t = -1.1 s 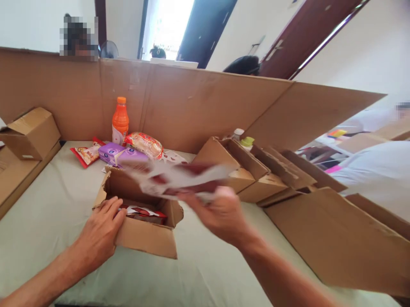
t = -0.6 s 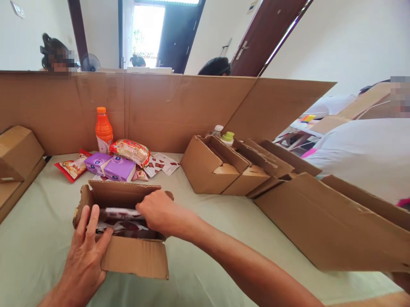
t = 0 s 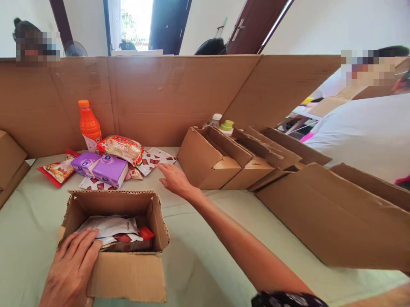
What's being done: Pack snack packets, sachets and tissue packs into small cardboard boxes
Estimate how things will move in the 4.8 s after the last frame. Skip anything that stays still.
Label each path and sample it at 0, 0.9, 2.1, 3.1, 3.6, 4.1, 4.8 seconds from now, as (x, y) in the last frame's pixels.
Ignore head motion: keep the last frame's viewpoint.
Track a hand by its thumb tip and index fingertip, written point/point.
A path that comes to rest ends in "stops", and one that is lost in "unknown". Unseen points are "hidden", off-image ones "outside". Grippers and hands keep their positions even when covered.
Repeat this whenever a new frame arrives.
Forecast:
small taped cardboard box: (115, 239) (92, 267) (88, 269) (89, 256) (99, 250) (107, 248) hidden
white and brown sachet: (157, 158) (219, 156) (108, 235) hidden hidden hidden hidden
left hand: (84, 268)/(103, 243) (89, 270)/(106, 249) (66, 282)/(70, 267) (77, 229)/(73, 203) (84, 231)/(94, 224) (95, 279)/(95, 241) outside
right hand: (163, 177)/(155, 166) (218, 167)/(205, 164) (165, 226)/(152, 221) (143, 228)/(132, 199) (156, 251)/(140, 227) (162, 238)/(147, 219) outside

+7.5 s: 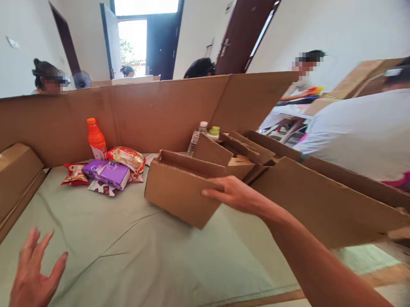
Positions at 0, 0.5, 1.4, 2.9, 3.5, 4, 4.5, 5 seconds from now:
small plain cardboard box: (183, 188) (123, 238) (117, 238) (110, 255) (117, 235) (128, 235) (128, 236) (122, 225)
large red-edged snack bag: (127, 159) (127, 159) (162, 123) (127, 231) (128, 235) (128, 235) (128, 235) hidden
right hand: (198, 189)/(196, 193) (158, 237)/(145, 230) (164, 141)/(159, 135) (143, 219)/(143, 228) (153, 212)/(146, 213) (173, 229)/(158, 233) (172, 218)/(160, 225) (157, 232)/(145, 219)

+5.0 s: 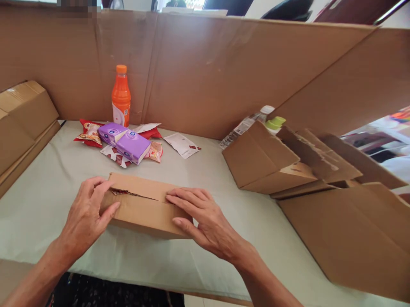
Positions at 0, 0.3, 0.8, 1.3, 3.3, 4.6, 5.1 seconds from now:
small plain cardboard box: (147, 206) (149, 205) (143, 212) (56, 200) (51, 120) stops
small cardboard box with notched flaps: (264, 160) (264, 160) (264, 160) (264, 160) (250, 158) (155, 212) (160, 210)
left hand: (113, 199)/(117, 183) (113, 199)/(125, 195) (118, 213)/(128, 197) (51, 235)/(48, 212) (122, 219)/(123, 200) unknown
right hand: (173, 215)/(161, 198) (173, 223)/(162, 201) (174, 228)/(170, 203) (98, 178)/(84, 167) (254, 148)/(243, 154) (170, 233)/(189, 252) (221, 236)/(213, 238)

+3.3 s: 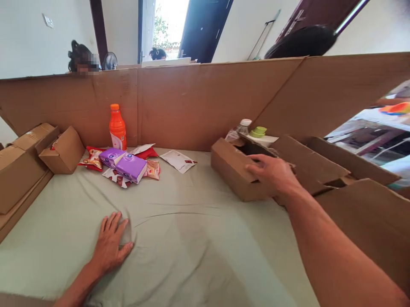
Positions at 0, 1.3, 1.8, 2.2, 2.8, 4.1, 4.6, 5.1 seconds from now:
small cardboard box with notched flaps: (245, 171) (155, 230) (158, 227) (161, 226) (159, 231) (142, 232) (149, 221) (153, 222)
purple tissue pack: (131, 167) (131, 167) (131, 167) (131, 167) (131, 167) hidden (134, 221) (129, 222)
right hand: (243, 161)/(236, 168) (167, 248)/(187, 268) (216, 249)/(213, 254) (163, 233)/(159, 236) (203, 191)/(198, 196) unknown

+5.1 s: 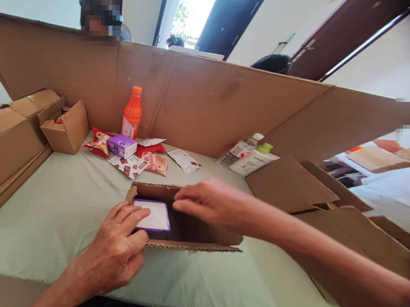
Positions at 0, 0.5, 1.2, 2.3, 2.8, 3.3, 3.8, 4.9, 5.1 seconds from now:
small cardboard box with notched flaps: (179, 218) (157, 208) (175, 220) (180, 220) (183, 221) (181, 225) (180, 224) (183, 215) (180, 215)
purple tissue pack: (152, 216) (155, 217) (146, 207) (146, 207) (146, 207) (146, 207) (146, 207) (146, 207) hidden
purple tissue pack: (122, 146) (117, 145) (259, 220) (185, 223) (212, 220) (208, 211) (189, 221) (190, 205) hidden
left hand: (136, 240)/(143, 248) (141, 224)/(142, 237) (133, 233)/(135, 239) (133, 240)/(131, 236) (135, 237)/(132, 237) (136, 236)/(132, 237) (136, 237)/(133, 236) (137, 221)/(142, 197) (138, 218)/(146, 197)
right hand: (172, 203)/(180, 213) (117, 155)/(123, 140) (285, 203)/(225, 180) (191, 233)/(178, 213) (203, 218)/(209, 207) (179, 185)/(201, 193) (174, 194)/(193, 203) (225, 226)/(234, 195) (204, 226)/(198, 202)

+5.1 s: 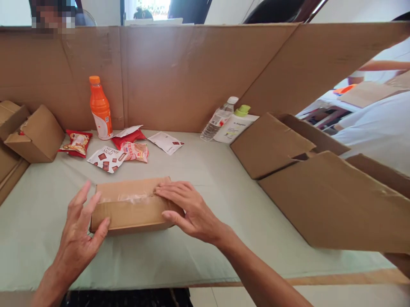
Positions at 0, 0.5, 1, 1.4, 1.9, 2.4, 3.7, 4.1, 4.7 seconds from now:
small cardboard box with notched flaps: (133, 205) (144, 209) (23, 201) (2, 182) (10, 176) stops
small red snack packet: (76, 143) (76, 143) (76, 143) (76, 143) (76, 143) (76, 143) (135, 141) (143, 140) (143, 140)
left hand: (104, 214)/(104, 193) (109, 244)/(113, 215) (16, 227)/(2, 218) (9, 197)/outside (40, 223)/(28, 210) (74, 183)/(71, 176) (69, 177)/(66, 172) unknown
right hand: (165, 209)/(157, 187) (177, 219)/(169, 199) (59, 178)/(59, 163) (52, 204)/(48, 196) (62, 186)/(56, 183) (66, 182)/(62, 173) (137, 159)/(132, 146) (183, 153)/(182, 140) unknown

